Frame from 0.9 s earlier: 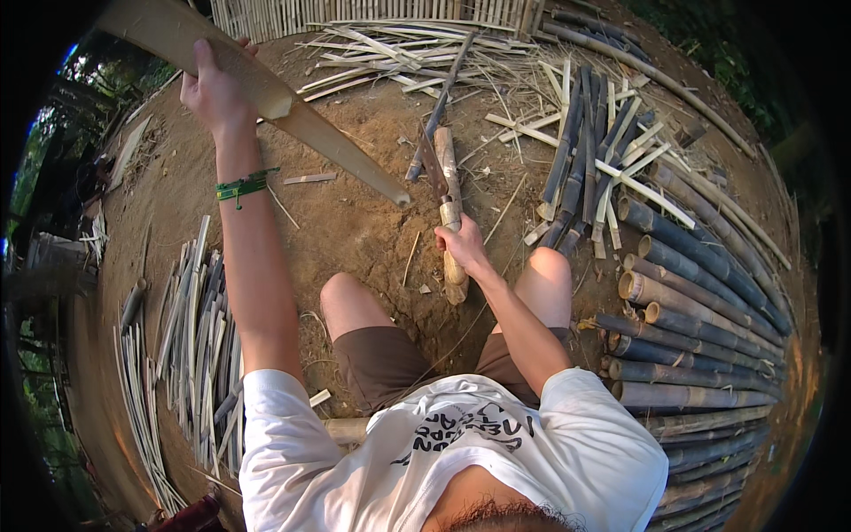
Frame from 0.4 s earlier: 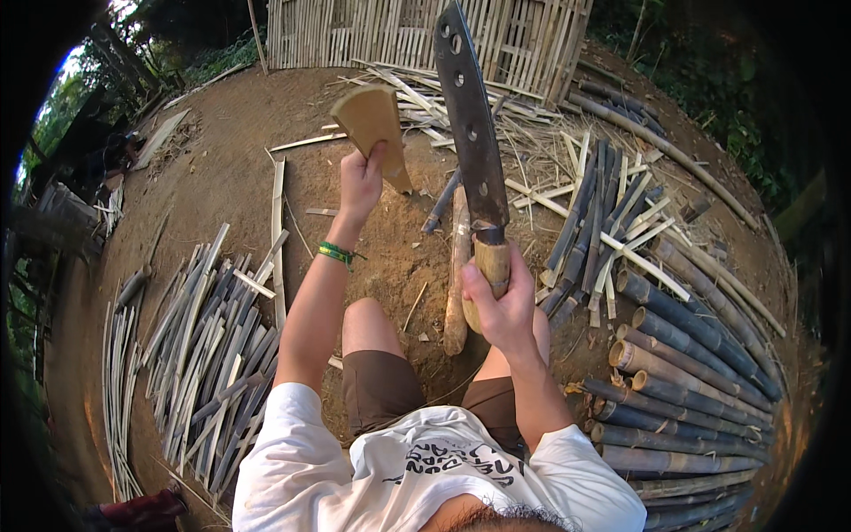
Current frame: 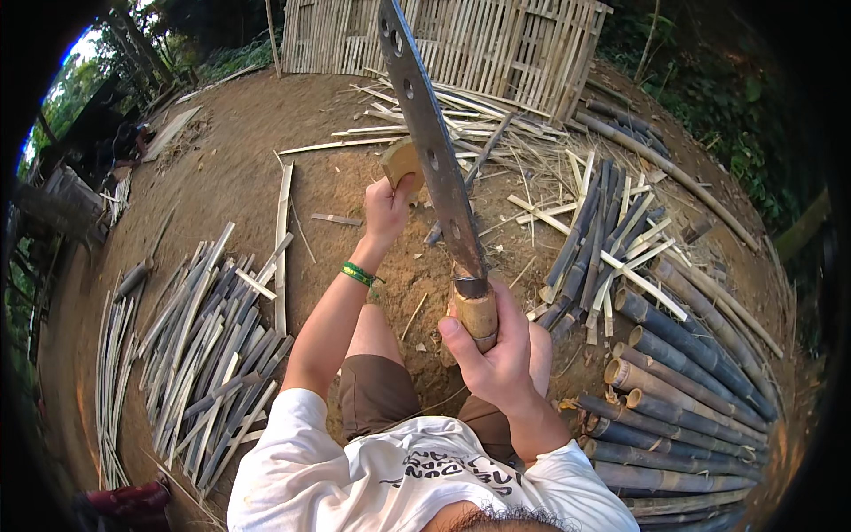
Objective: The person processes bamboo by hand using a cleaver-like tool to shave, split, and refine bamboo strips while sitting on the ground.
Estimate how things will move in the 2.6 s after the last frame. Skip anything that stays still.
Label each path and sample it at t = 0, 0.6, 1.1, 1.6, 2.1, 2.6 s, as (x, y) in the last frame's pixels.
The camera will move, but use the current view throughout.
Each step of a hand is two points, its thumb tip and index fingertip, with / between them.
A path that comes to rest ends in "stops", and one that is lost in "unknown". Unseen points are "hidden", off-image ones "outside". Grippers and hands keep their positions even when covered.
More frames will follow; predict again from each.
cleaver with perforated blade and wooden handle: (443, 180) (440, 201) (414, 221) (435, 220) (430, 225) (449, 214)
wide split bamboo slat: (406, 170) (408, 179) (424, 191) (417, 197) stops
left hand: (409, 174)/(410, 177) (417, 187)/(399, 157) (396, 194)/(396, 180) (401, 185)/(403, 170) (399, 189)/(402, 175) (407, 188)/(406, 172)
right hand: (444, 321)/(464, 280) (447, 329)/(470, 291) (436, 340)/(467, 300) (443, 347)/(464, 307) (444, 349)/(464, 309) (454, 354)/(469, 316)

